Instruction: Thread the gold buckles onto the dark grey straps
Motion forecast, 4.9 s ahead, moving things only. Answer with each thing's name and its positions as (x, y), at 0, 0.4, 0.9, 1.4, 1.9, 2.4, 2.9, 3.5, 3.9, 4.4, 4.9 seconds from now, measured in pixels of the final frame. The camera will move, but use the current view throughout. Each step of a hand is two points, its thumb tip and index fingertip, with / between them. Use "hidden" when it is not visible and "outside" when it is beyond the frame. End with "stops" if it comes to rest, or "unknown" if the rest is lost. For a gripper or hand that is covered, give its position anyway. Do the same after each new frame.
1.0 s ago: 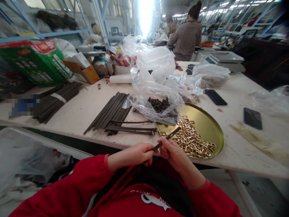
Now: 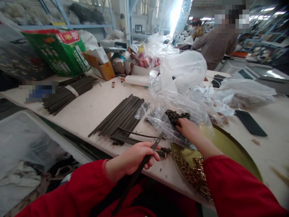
dark grey strap: (139, 169) (138, 195) outside (138, 216) (141, 214) (141, 215) (140, 214) (140, 205) (143, 200) (146, 199) (160, 187)
small dark keeper loop: hidden (185, 143) (186, 172) (178, 174) (181, 172) (178, 176) (180, 177) (180, 176) (178, 176) (171, 180) (171, 183)
left hand: (155, 154)/(160, 150) (158, 170)/(165, 166) (164, 188)/(166, 191) (164, 199)/(170, 195) (161, 189)/(169, 184) (162, 181)/(169, 179) (161, 181)/(167, 180) (165, 187)/(170, 184) (162, 186)/(167, 186) (167, 183)/(163, 192) (164, 188)/(160, 198)
right hand: (178, 126)/(179, 126) (184, 144)/(184, 140) (190, 174)/(182, 160) (181, 176)/(177, 168) (184, 172)/(180, 165) (182, 177)/(180, 173) (184, 177)/(181, 175) (184, 179)/(181, 167) (183, 178)/(181, 176) (177, 184)/(174, 174) (178, 187)/(175, 179)

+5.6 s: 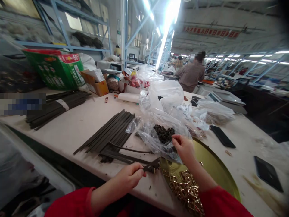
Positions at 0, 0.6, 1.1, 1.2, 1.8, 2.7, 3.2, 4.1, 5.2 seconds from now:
dark grey strap: (142, 171) (146, 174) outside outside outside (141, 194) (147, 201) (139, 200) (140, 199)
gold buckle: hidden hidden hidden hidden hidden (168, 177) (161, 193) (158, 186) (158, 189)
small dark keeper loop: (145, 169) (151, 168) (159, 205) (158, 205) (155, 199) hidden hidden hidden hidden
small dark keeper loop: (173, 139) (169, 152) (182, 166) (185, 169) (202, 188) hidden hidden hidden hidden
left hand: (144, 170)/(145, 176) (152, 171)/(153, 176) (157, 216)/(165, 209) (157, 216)/(164, 210) (158, 207)/(161, 205) (162, 182)/(161, 180) (161, 196)/(158, 203) (158, 189)/(154, 190) (157, 189)/(152, 192)
right hand: (172, 140)/(171, 139) (171, 153)/(169, 151) (176, 193)/(176, 194) (174, 195)/(176, 200) (207, 181)/(206, 178) (171, 181)/(171, 186) (163, 195)/(160, 196) (161, 188)/(156, 186) (160, 191)/(155, 186)

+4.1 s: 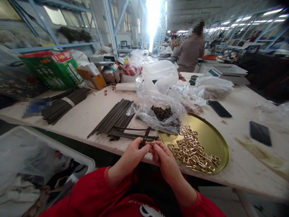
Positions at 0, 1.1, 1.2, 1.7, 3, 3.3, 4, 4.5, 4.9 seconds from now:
dark grey strap: (138, 154) (139, 154) (141, 154) (145, 159) stops
left hand: (151, 146)/(149, 148) (151, 147)/(148, 149) (151, 149)/(149, 151) (153, 153)/(153, 155) (153, 149)/(152, 152) (152, 149)/(151, 151) stops
right hand: (154, 145)/(151, 146) (153, 147)/(150, 146) (153, 147)/(151, 148) (157, 152)/(154, 152) (157, 149)/(155, 148) (157, 150)/(155, 149) (154, 149)/(155, 149) (155, 150)/(155, 150) (157, 152)/(154, 152)

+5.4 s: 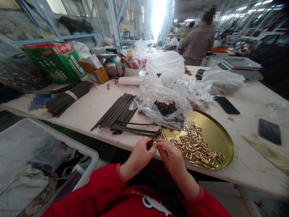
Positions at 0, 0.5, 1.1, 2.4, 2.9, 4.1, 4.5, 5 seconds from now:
dark grey strap: (147, 150) (147, 151) (147, 149) (149, 147) (150, 149) (147, 143) (149, 140) (151, 143)
small dark keeper loop: hidden hidden hidden hidden hidden (169, 139) (172, 133) (171, 141)
left hand: (154, 146)/(155, 146) (155, 148)/(155, 149) (156, 148)/(155, 150) (154, 150)/(157, 151) (159, 147)/(154, 150) (153, 140)/(154, 141) (153, 139)/(155, 141) (156, 141)/(157, 144)
right hand: (159, 146)/(155, 147) (159, 145)/(157, 146) (159, 146)/(158, 147) (157, 144)/(157, 141) (158, 145)/(159, 146) (170, 141)/(168, 133) (173, 133)/(173, 129) (166, 139)/(165, 139)

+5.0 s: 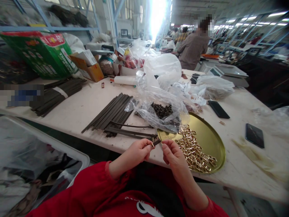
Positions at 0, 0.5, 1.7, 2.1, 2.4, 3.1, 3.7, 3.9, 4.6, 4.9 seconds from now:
dark grey strap: (148, 148) (150, 157) (149, 161) (151, 162) (151, 160) (150, 157) (149, 158) (150, 159) (150, 155) (148, 151)
gold buckle: (153, 145) (155, 155) (155, 159) (157, 160) (157, 157) (155, 155) (157, 158) (158, 159) (156, 154) (155, 149)
small dark keeper loop: (168, 147) (167, 160) hidden hidden hidden hidden hidden hidden hidden (164, 151)
left hand: (153, 147)/(154, 149) (155, 156)/(156, 159) (153, 158)/(156, 161) (155, 160)/(158, 163) (155, 157)/(157, 160) (151, 154)/(155, 155) (155, 160)/(161, 154) (155, 161)/(160, 157) (157, 155)/(159, 151) (156, 149)/(155, 152)
right hand: (163, 144)/(162, 144) (166, 150)/(162, 154) (157, 157)/(159, 160) (157, 155)/(160, 157) (159, 154)/(161, 158) (158, 152)/(157, 155) (159, 153)/(158, 160) (159, 155)/(159, 164) (158, 152)/(159, 151) (163, 141)/(160, 142)

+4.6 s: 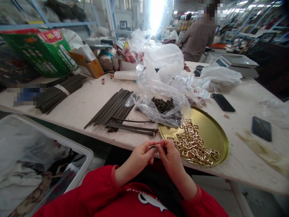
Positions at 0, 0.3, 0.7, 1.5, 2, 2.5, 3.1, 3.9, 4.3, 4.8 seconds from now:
dark grey strap: (150, 148) (148, 144) (147, 142) (147, 146) (134, 167) (139, 182) (124, 189) (147, 141) (150, 141) (148, 139)
gold buckle: (156, 148) (155, 143) (153, 141) (153, 141) (155, 132) (160, 142) (149, 148) (154, 136) (155, 136) (154, 134)
small dark keeper loop: hidden (164, 145) (162, 141) (157, 143) hidden hidden hidden (158, 140) (162, 139) (162, 138)
left hand: (156, 149)/(159, 145) (156, 143)/(155, 145) (155, 140)/(153, 144) (158, 144)/(156, 149) (156, 134)/(153, 137) (163, 146)/(159, 147) (148, 150)/(146, 151) (154, 139)/(152, 143) (154, 139)/(154, 142) (153, 137)/(154, 141)
right hand: (158, 146)/(159, 145) (163, 135)/(161, 136) (163, 144)/(161, 133) (159, 143)/(156, 142) (179, 141)/(176, 139) (155, 170)/(153, 170) (152, 171)/(149, 170) (158, 142)/(156, 135) (160, 142)/(161, 141) (161, 141)/(161, 139)

